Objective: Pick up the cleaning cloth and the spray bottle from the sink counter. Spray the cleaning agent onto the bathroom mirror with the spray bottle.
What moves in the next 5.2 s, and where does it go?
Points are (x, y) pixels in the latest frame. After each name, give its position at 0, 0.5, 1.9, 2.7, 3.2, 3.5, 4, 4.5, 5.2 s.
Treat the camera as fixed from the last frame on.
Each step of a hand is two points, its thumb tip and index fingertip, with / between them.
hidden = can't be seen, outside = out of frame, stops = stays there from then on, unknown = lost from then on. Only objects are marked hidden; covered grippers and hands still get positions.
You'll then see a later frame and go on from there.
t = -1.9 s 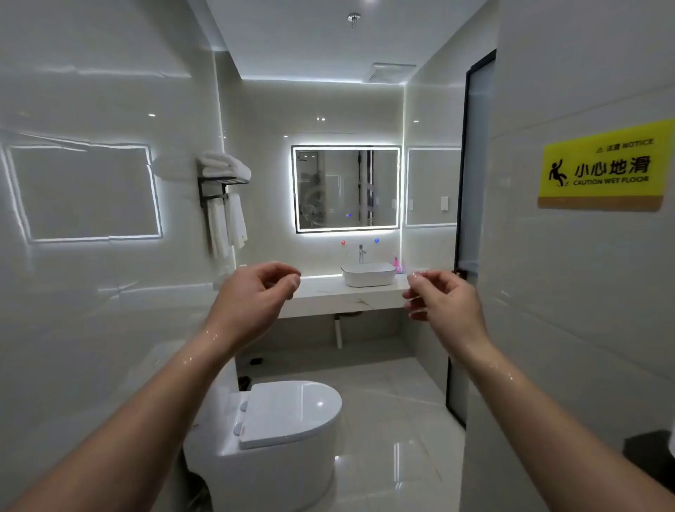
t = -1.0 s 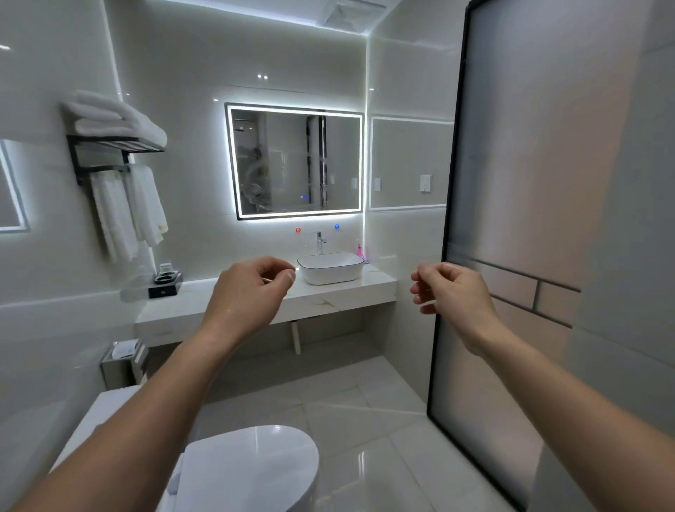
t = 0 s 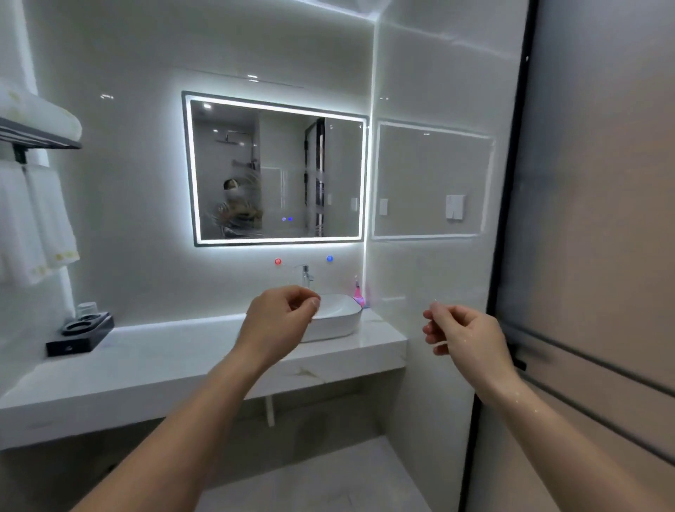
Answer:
pink spray bottle: (358, 295) (358, 295) (358, 295) (358, 295) (357, 291) (349, 274) (290, 235) (265, 227) (274, 230)
blue and white striped cloth: (363, 306) (363, 306) (363, 306) (363, 306) (353, 301) (338, 281) (270, 237) (236, 219) (240, 215)
left hand: (315, 297)/(324, 300) (308, 265)/(314, 268) (326, 240)/(329, 241) (348, 295)/(349, 297) (351, 298)/(352, 298) (334, 277)/(338, 279) (271, 241)/(271, 238) (234, 217)/(234, 220) (238, 212)/(237, 214)
right hand: (432, 303)/(421, 317) (363, 261)/(362, 264) (347, 243)/(344, 241) (355, 289)/(361, 285) (353, 287)/(355, 281) (345, 266)/(345, 265) (287, 224)/(285, 222) (259, 214)/(259, 213) (267, 217)/(268, 214)

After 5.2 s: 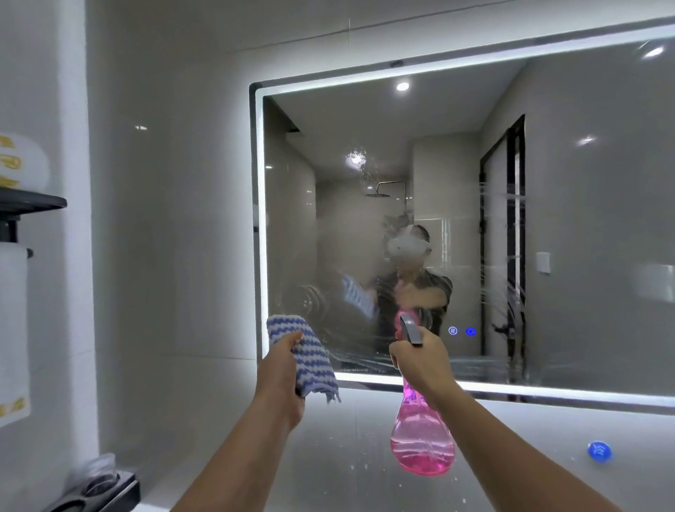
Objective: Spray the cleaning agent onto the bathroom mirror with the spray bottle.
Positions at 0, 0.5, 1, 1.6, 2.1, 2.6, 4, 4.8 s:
pink spray bottle: (420, 420) (437, 414) (472, 454) (524, 379) (586, 422) (665, 472) (616, 406) (397, 385)
blue and white striped cloth: (304, 356) (306, 347) (330, 352) (346, 322) (401, 331) (456, 346) (446, 353) (289, 351)
left hand: (306, 337)/(310, 342) (281, 347)/(301, 328) (310, 347)/(334, 331) (323, 320)/(349, 302) (377, 319)/(404, 306) (425, 315)/(461, 316) (427, 332)/(448, 328) (286, 337)/(298, 330)
right hand: (399, 354)/(402, 350) (420, 351)/(417, 351) (453, 382)/(450, 382) (508, 315)/(506, 314) (564, 349)/(563, 348) (635, 390)/(629, 390) (588, 339)/(579, 334) (379, 327)/(376, 332)

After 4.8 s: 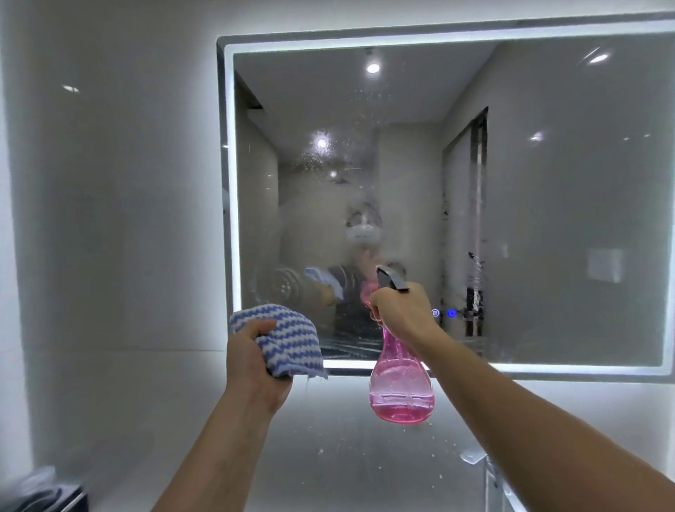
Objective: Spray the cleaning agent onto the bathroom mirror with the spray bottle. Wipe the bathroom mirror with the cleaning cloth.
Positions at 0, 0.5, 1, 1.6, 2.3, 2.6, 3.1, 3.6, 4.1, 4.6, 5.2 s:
pink spray bottle: (400, 369) (372, 413) (385, 437) (509, 450) outside outside (671, 386) (513, 339) (390, 348) (380, 405) (399, 467)
blue and white striped cloth: (283, 339) (229, 359) (263, 350) (348, 357) (434, 360) (448, 361) (421, 350) (360, 340) (270, 338) (262, 363) (262, 393)
left hand: (277, 323)/(288, 315) (217, 344)/(237, 334) (246, 335)/(265, 326) (340, 342)/(347, 336) (425, 345)/(435, 339) (438, 347)/(450, 339) (410, 333)/(419, 327) (348, 326)/(360, 318) (256, 324)/(247, 310) (259, 347)/(250, 361) (256, 363)/(258, 389)
right hand: (379, 309)/(376, 314) (350, 351)/(353, 347) (371, 369)/(373, 368) (487, 380)/(490, 381) (673, 383)/(664, 379) outside (657, 317)/(653, 313) (487, 278)/(480, 281) (366, 282)/(362, 287) (364, 344)/(368, 342) (374, 409)/(364, 398)

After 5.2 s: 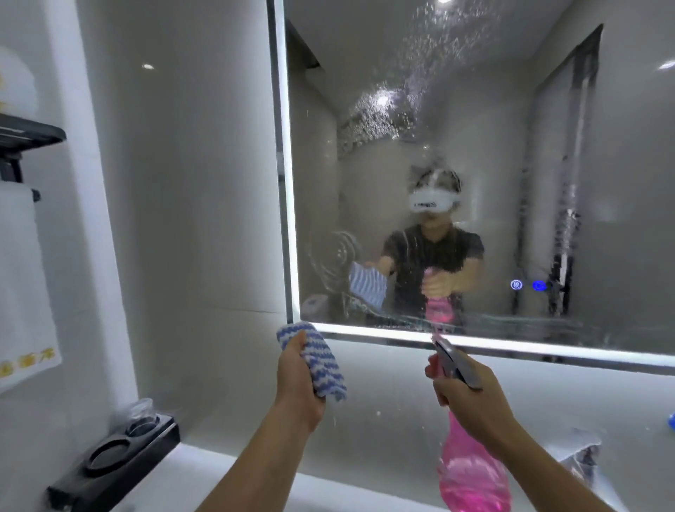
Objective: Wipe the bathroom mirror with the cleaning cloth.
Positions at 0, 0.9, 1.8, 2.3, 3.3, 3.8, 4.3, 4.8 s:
pink spray bottle: (469, 459) (357, 344) (369, 328) (378, 336) (355, 326) (365, 347) (371, 335) (417, 259)
blue and white striped cloth: (315, 360) (302, 198) (301, 142) (334, 264) (327, 284) (284, 217) (364, 337) (313, 94)
left hand: (310, 329)/(311, 356) (326, 219)/(323, 188) (326, 152)/(316, 117) (349, 285)/(357, 255) (339, 305)/(351, 279) (301, 224)/(288, 199) (353, 365)/(376, 352) (332, 81)/(309, 56)
right hand: (440, 390)/(428, 377) (357, 319)/(356, 315) (367, 302)/(367, 302) (377, 304)/(378, 302) (356, 296)/(348, 288) (357, 307)/(356, 301) (370, 302)/(372, 293) (404, 221)/(399, 219)

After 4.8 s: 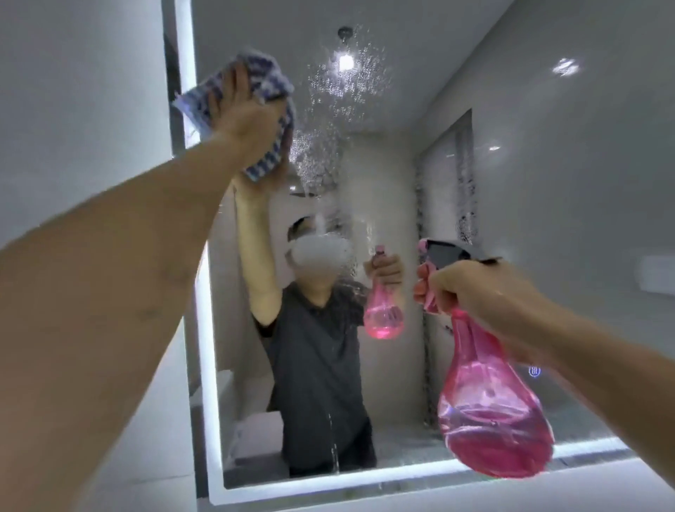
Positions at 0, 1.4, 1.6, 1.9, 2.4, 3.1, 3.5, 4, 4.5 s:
pink spray bottle: (488, 389) outside outside (519, 503) outside outside (607, 502) (584, 485) (647, 439)
blue and white striped cloth: (241, 111) outside (293, 443) (218, 215) outside (311, 346) (318, 152) (387, 435) (416, 140)
left hand: (273, 95)/(234, 56) outside (313, 466)/(333, 423) (264, 233)/(234, 189) outside/(400, 492) (286, 320)/(306, 340) (366, 163)/(328, 117) (402, 464)/(434, 428) (461, 156)/(440, 112)
right hand: (437, 312)/(435, 311) (434, 400)/(432, 404) (461, 445)/(451, 424) (442, 373)/(437, 375) (477, 467)/(444, 442) (606, 463)/(577, 446) (545, 420)/(562, 423) (544, 416)/(531, 401) (590, 369)/(581, 354)

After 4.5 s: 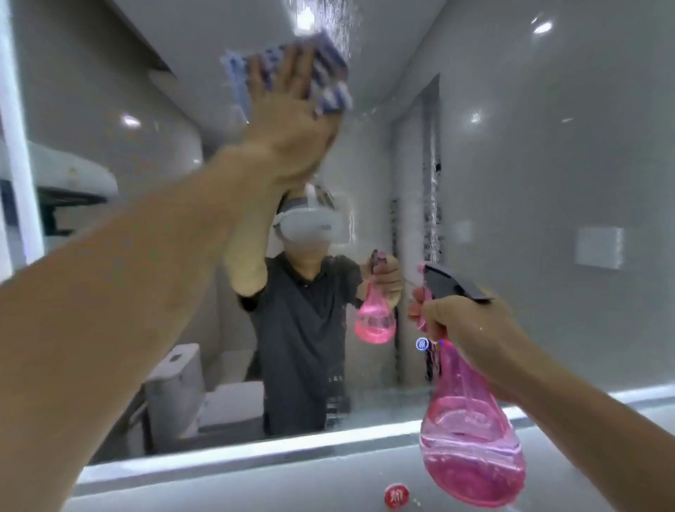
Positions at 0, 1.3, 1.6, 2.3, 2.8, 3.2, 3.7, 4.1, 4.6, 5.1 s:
pink spray bottle: (468, 415) (587, 457) (629, 445) outside outside outside outside outside outside outside
blue and white striped cloth: (288, 82) (434, 448) (358, 311) (490, 406) (359, 178) (530, 239) (468, 176) (591, 229) (529, 191) (644, 358)
left hand: (337, 103)/(318, 49) (369, 389)/(433, 427) (371, 347)/(402, 299) (496, 449)/(504, 428) (395, 206)/(380, 159) (556, 275)/(569, 232) (497, 192)/(478, 145) (623, 253)/(629, 214) (559, 211)/(550, 166) (665, 391)/(660, 366)
right hand: (432, 341)/(427, 325) (540, 384)/(552, 383) (570, 366)/(579, 361) (633, 369)/(615, 355) (636, 340)/(622, 325) outside outside outside outside outside

